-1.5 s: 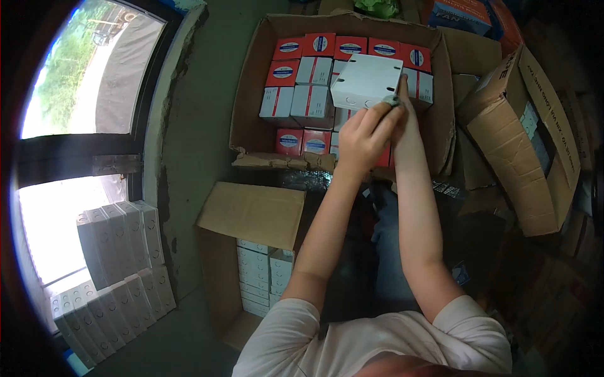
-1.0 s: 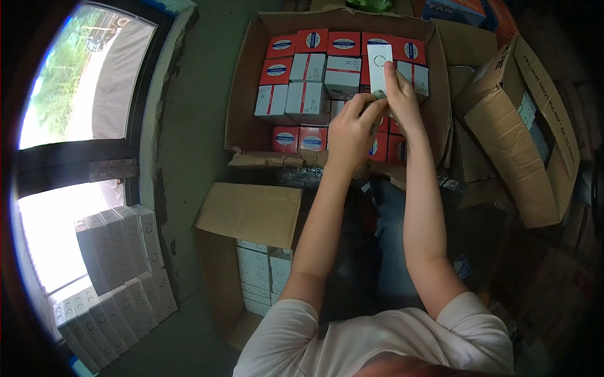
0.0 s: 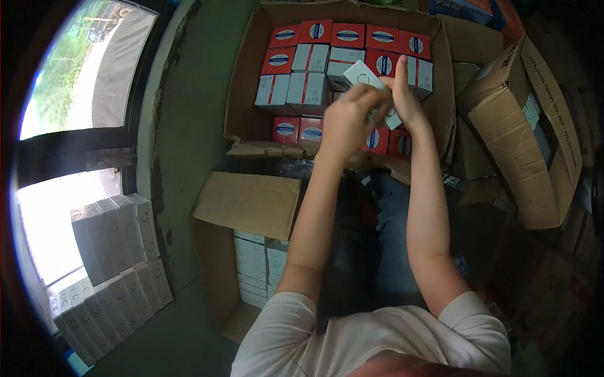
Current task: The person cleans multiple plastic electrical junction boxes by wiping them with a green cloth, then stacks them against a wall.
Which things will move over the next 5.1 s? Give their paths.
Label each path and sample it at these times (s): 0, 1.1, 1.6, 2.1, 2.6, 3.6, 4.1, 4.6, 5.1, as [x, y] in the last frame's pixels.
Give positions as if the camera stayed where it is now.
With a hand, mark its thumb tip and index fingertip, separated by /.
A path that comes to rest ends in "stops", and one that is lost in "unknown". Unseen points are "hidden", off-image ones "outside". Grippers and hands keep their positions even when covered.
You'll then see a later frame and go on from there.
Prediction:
white plastic junction box: [372, 91] [371, 92] [364, 79] [365, 82] [362, 79] [392, 86] [395, 89] [393, 76] [384, 72]
green cloth: [374, 113] [353, 94] [379, 79] [339, 92] [379, 87] [368, 88] [370, 89] [386, 85] [381, 80]
left hand: [384, 108]/[387, 98] [360, 86]/[356, 79] [372, 87]/[370, 75] [348, 83]/[345, 72] [377, 90]/[376, 79] [360, 91]/[366, 81] [372, 90]/[377, 79] [380, 98]/[387, 85] [382, 92]/[386, 81]
right hand: [403, 58]/[371, 96] [379, 70]/[378, 95] [401, 59]/[387, 83] [391, 62]/[386, 84] [400, 57]/[389, 85] [408, 60]/[380, 71] [413, 58]/[386, 69] [415, 75]/[389, 70] [411, 71]/[384, 69]

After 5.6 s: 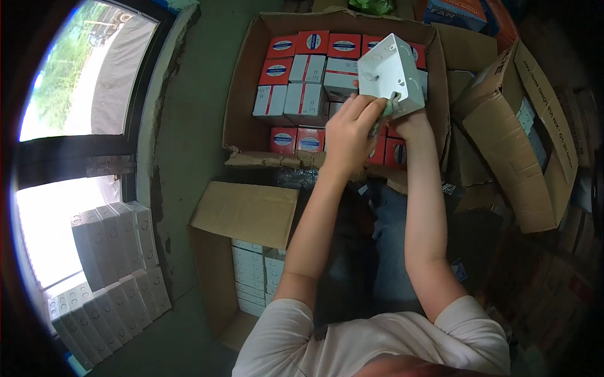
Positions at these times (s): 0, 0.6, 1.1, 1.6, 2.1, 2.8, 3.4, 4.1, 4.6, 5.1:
white plastic junction box: [391, 74] [383, 75] [376, 71] [369, 80] [376, 87] [378, 95] [366, 63] [381, 71] [384, 68] [397, 74]
green cloth: [387, 109] [380, 104] [374, 100] [358, 92] [368, 101] [355, 95] [355, 101] hidden hidden [386, 99]
left hand: [383, 120]/[385, 104] [370, 122]/[380, 106] [364, 118]/[370, 98] [352, 110]/[357, 90] [371, 126]/[384, 109] [345, 109]/[355, 90] [349, 108]/[352, 90] [385, 123]/[395, 104] [387, 120]/[396, 104] [380, 120]/[391, 100]
right hand: [405, 68]/[373, 68] [426, 68]/[392, 62] [411, 62]/[383, 61] [395, 69]/[374, 74] [393, 75]/[378, 84] [396, 79]/[381, 88] [435, 69]/[391, 74] [397, 61]/[402, 60] [395, 63]/[404, 62] [413, 62]/[417, 62]

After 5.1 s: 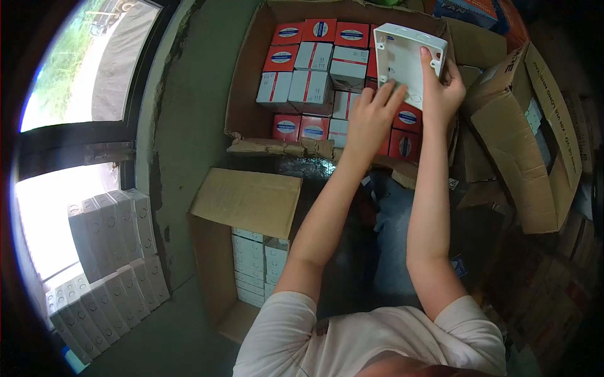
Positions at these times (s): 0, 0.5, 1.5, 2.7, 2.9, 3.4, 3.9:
white plastic junction box: [409, 64] [370, 46] [385, 66] [356, 84] [346, 89] [340, 91] [352, 93]
green cloth: [396, 89] hidden hidden [331, 84] [333, 84] [350, 83] [371, 111]
left hand: [389, 110]/[401, 90] [376, 102]/[384, 81] [383, 105]/[397, 87] [334, 81]/[322, 75] [335, 85]/[324, 77] [352, 97]/[354, 71] [361, 117]/[378, 107]
right hand: [426, 52]/[429, 54] [385, 76]/[386, 58] [405, 66]/[404, 61] [373, 57]/[370, 79] [364, 57]/[361, 77] [366, 59]/[358, 73] [371, 63]/[369, 79]

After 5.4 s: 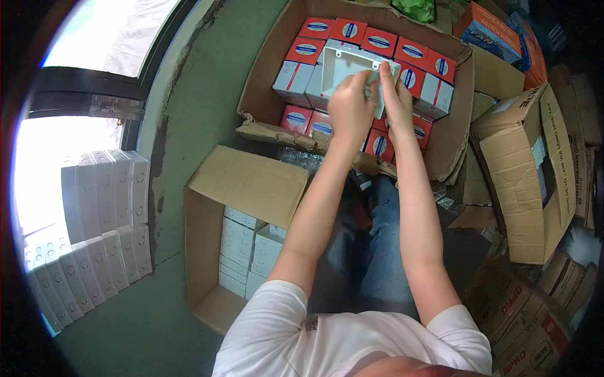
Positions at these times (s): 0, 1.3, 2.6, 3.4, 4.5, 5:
white plastic junction box: [359, 79] [375, 85] [57, 188] [67, 175] [62, 199] [64, 190]
green cloth: [369, 90] [388, 114] [260, 308] stops
left hand: [368, 80]/[361, 71] [389, 113]/[397, 106] [261, 310]/[258, 303] stops
right hand: [384, 64]/[375, 74] [400, 74]/[389, 80] [60, 238]/[49, 223] [71, 230]/[56, 199] [71, 251]/[52, 238] [72, 248]/[55, 203]

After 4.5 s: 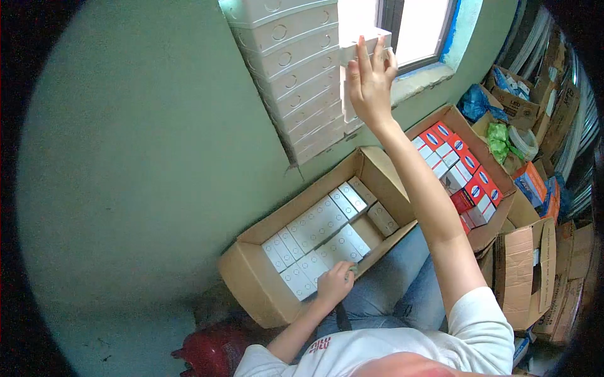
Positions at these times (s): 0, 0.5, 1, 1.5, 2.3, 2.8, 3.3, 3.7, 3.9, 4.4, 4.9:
green cloth: [353, 270] [352, 269] [339, 252] [374, 240] [438, 227] [463, 231] [459, 226] [464, 233] [466, 236] [464, 232] [480, 204]
white plastic junction box: [382, 219] [382, 219] [382, 219] [382, 219] [382, 219] [383, 217] [374, 226] [366, 225] [364, 225] [382, 214] [496, 170]
left hand: [350, 272]/[352, 265] [350, 272]/[351, 265] [340, 258]/[338, 248] [347, 224]/[361, 219] [378, 201]/[385, 210] [378, 210]/[363, 205] [367, 235]/[366, 231] [363, 236]/[360, 233] [369, 242]/[366, 238] [386, 207]/[383, 206] [506, 154]/[504, 157]
right hand: [351, 65]/[358, 41] [345, 65]/[379, 46] [357, 103]/[378, 81] [384, 224]/[375, 226] [447, 225]/[445, 219] [468, 231]/[467, 225] [465, 231]/[465, 226] [469, 235]/[468, 229] [466, 237]/[465, 232] [476, 230]/[471, 224] [497, 172]/[487, 163]

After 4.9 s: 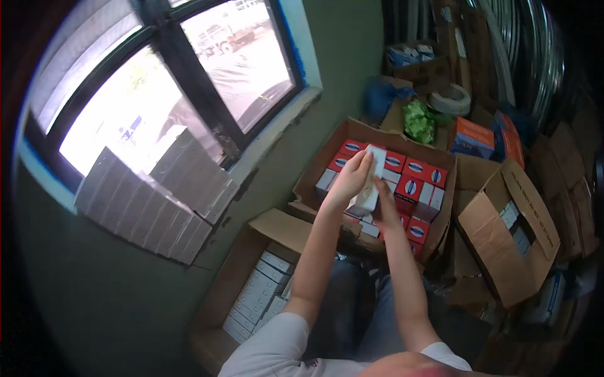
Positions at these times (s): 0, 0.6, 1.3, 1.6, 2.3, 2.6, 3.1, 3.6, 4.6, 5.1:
green cloth: [382, 219] [387, 174] [379, 182] [371, 184] [362, 184] [370, 177] [399, 170] [386, 181] [376, 178] [377, 178]
white plastic junction box: [368, 179] [370, 174] [379, 175] [368, 168] [368, 173] [370, 175] [379, 179] [377, 202] [367, 187] [366, 187]
left hand: [370, 154]/[376, 156] [338, 175]/[360, 182] [345, 173]/[370, 183] [342, 175]/[365, 178] [333, 181]/[357, 184] [344, 173]/[363, 184] [361, 172]/[371, 182] [380, 202]/[380, 196] [348, 174]/[353, 189] [343, 177]/[352, 191]
right hand: [376, 177]/[368, 171] [385, 180]/[390, 167] [377, 193]/[377, 179] [374, 195]/[370, 181] [363, 197]/[358, 178] [373, 189]/[372, 170] [395, 170]/[397, 165] [387, 186]/[389, 173] [376, 184]/[376, 173] [375, 187]/[377, 174]

